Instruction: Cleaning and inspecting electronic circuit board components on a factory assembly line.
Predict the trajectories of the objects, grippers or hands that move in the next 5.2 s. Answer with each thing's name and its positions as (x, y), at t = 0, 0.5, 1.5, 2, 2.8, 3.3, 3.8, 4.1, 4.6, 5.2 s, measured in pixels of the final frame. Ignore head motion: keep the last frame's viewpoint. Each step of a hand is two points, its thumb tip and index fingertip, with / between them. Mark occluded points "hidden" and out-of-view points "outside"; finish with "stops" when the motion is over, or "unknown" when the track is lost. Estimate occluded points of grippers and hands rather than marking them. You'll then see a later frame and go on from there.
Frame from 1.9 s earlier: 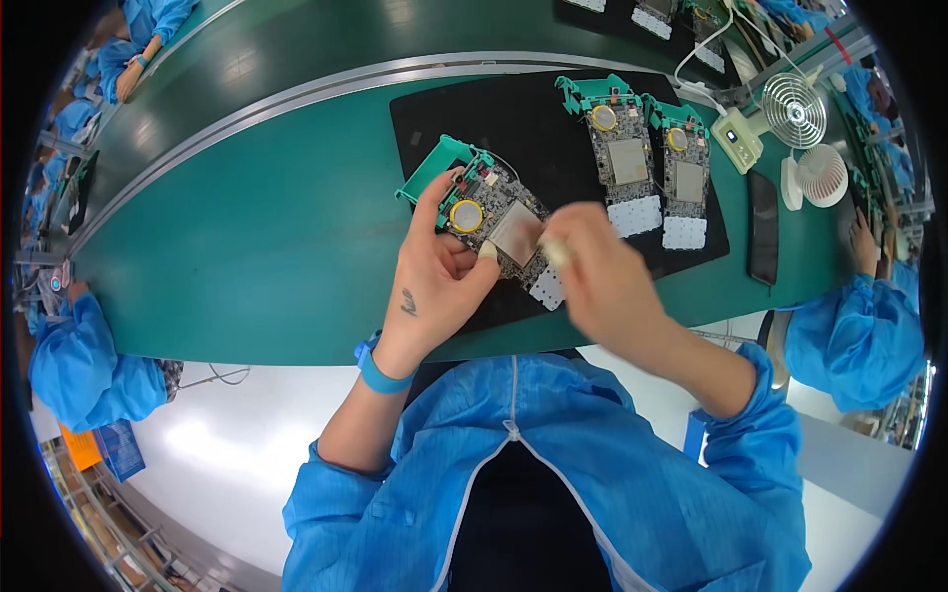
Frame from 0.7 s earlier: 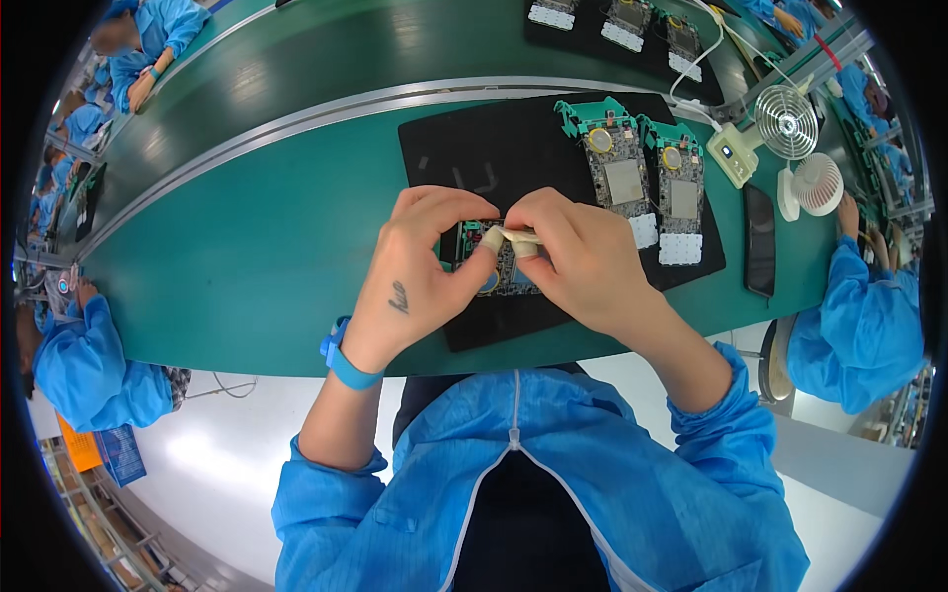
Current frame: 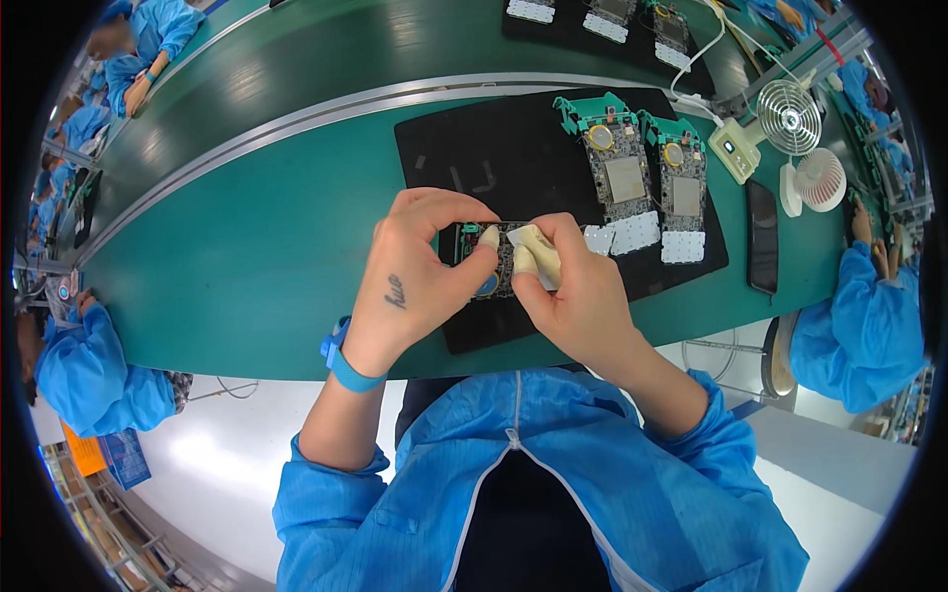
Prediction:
circuit board with green bracket: (511, 259) (522, 250) (553, 188) (586, 155) (604, 158) stops
circuit board with green bracket: (683, 189) (683, 189) (673, 191) (621, 179) (511, 231) (512, 230) (513, 233) (525, 238) (506, 217) (525, 250)
small cream-wrapped pry tool: (536, 250) (504, 247) (697, 177) (663, 159) (584, 246) (561, 272) (601, 249) (577, 222) (517, 205) (531, 208)
left hand: (484, 246)/(485, 224) (483, 246)/(488, 221) (516, 208)/(484, 155) (537, 173)/(515, 131) (524, 283)/(512, 282) (520, 287)/(508, 289) (462, 251)/(451, 210) (471, 237)/(471, 188) (496, 241)/(486, 177) (485, 253)/(478, 203)
right hand: (516, 269)/(526, 235) (489, 261)/(513, 239) (690, 182)/(692, 177) (652, 171)/(652, 158) (566, 264)/(573, 237) (551, 288)/(558, 263) (586, 260)/(585, 240) (565, 237)/(563, 212) (523, 232)/(512, 193) (521, 232)/(508, 214)

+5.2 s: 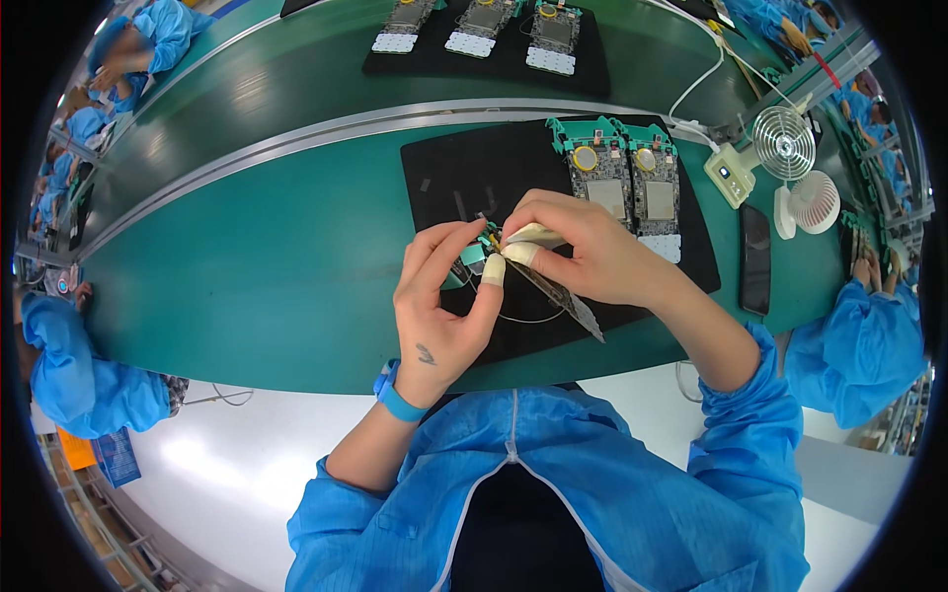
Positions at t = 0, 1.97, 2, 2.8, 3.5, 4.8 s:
circuit board with green bracket: (526, 274) (519, 243) (518, 243) (502, 300) (503, 302) (523, 276)
small cream-wrapped pry tool: (533, 234) (549, 261) (550, 258) (526, 341) (515, 346) (515, 313)
left hand: (487, 276)/(483, 227) (495, 266)/(513, 211) (494, 266)/(511, 212) (481, 349)/(466, 290) (477, 344)/(461, 284) (491, 320)/(466, 260)
right hand: (522, 257)/(511, 239) (550, 273)/(542, 256) (551, 269)/(543, 251) (521, 352)/(510, 331) (517, 357)/(510, 334) (504, 337)/(513, 307)

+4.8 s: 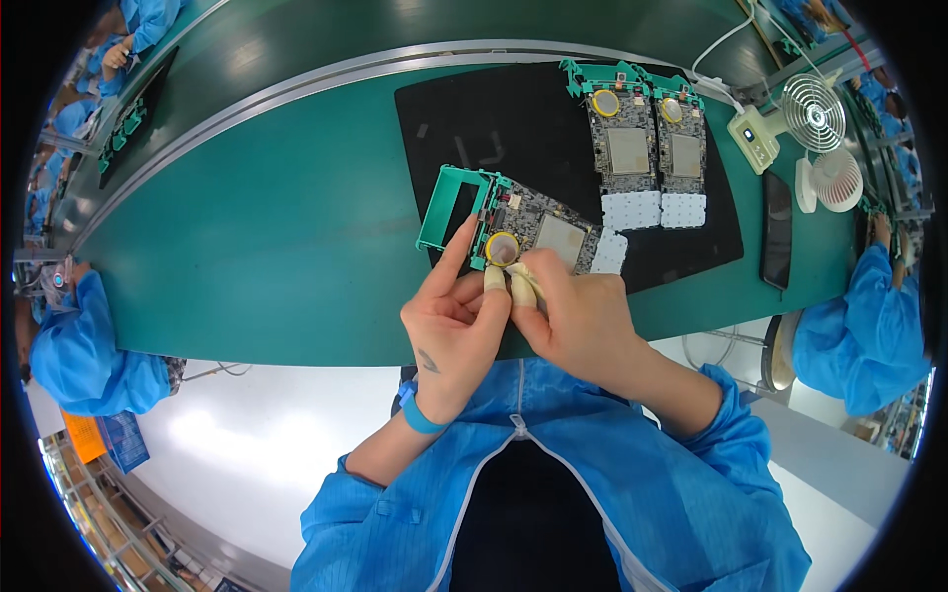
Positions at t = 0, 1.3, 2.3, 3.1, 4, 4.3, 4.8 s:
circuit board with green bracket: (533, 234) (538, 229) (537, 230) (542, 227) (519, 209) stops
small cream-wrapped pry tool: (524, 277) (574, 277) (569, 285) (541, 276) (570, 240) (564, 254) (586, 225)
right hand: (511, 303)/(522, 269) (560, 300)/(531, 260) (559, 299)/(567, 271) (531, 297)/(548, 269) (578, 260)/(565, 227) (580, 269)/(562, 246) (579, 251)/(569, 228)

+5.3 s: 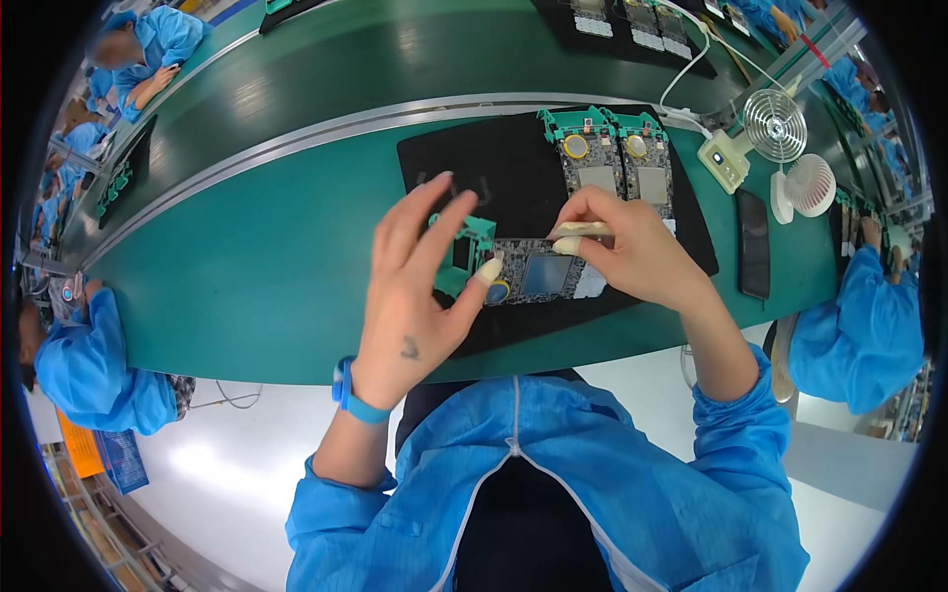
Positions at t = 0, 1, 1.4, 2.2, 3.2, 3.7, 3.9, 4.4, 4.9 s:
circuit board with green bracket: (591, 169) (591, 169) (591, 169) (591, 169) (591, 169) (373, 127) (281, 93) outside outside
circuit board with green bracket: (649, 175) (649, 175) (649, 175) (649, 175) (649, 175) (428, 121) (318, 81) outside outside
circuit board with green bracket: (526, 269) (513, 269) (519, 265) (537, 255) (485, 202) (296, 154) (234, 124) (247, 28) (247, 28)
black mat: (551, 222) (551, 222) (551, 222) (551, 222) (558, 218) (402, 142) (301, 103) outside outside
small cream-wrapped pry tool: (581, 229) (525, 243) (533, 254) (515, 256) (688, 205) (518, 165) (532, 161) (534, 153) (500, 162)
left hand: (466, 264)/(458, 206) (492, 254)/(494, 226) (490, 256)/(496, 232) (495, 257)/(497, 238) (520, 293)/(513, 261) (390, 210)/(411, 204) (296, 135)/(315, 128) (506, 208)/(517, 176) (500, 208)/(511, 175)
right hand: (571, 242)/(566, 223) (529, 257)/(525, 233) (517, 276)/(530, 238) (505, 275)/(521, 250) (686, 210)/(691, 206) (518, 171)/(512, 168) (524, 168)/(522, 169) (531, 163)/(538, 158) (502, 176)/(504, 159)

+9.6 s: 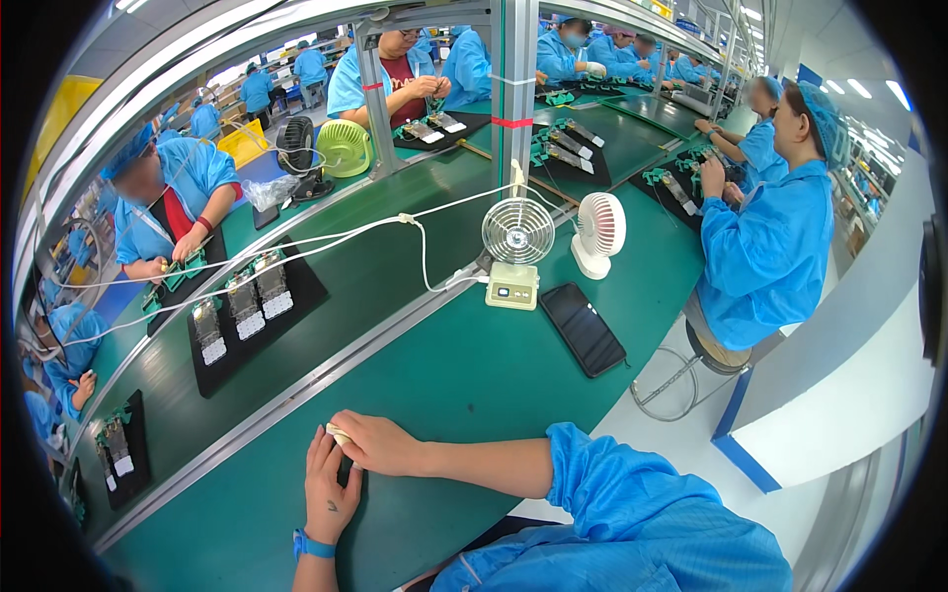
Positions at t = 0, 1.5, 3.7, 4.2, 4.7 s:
small cream-wrapped pry tool: (336, 432) (336, 431) (360, 410) (361, 407) (370, 406)
right hand: (346, 442)/(338, 429) (344, 441)/(337, 428) (362, 422)/(357, 408) (364, 419)/(359, 405) (377, 413)/(375, 401)

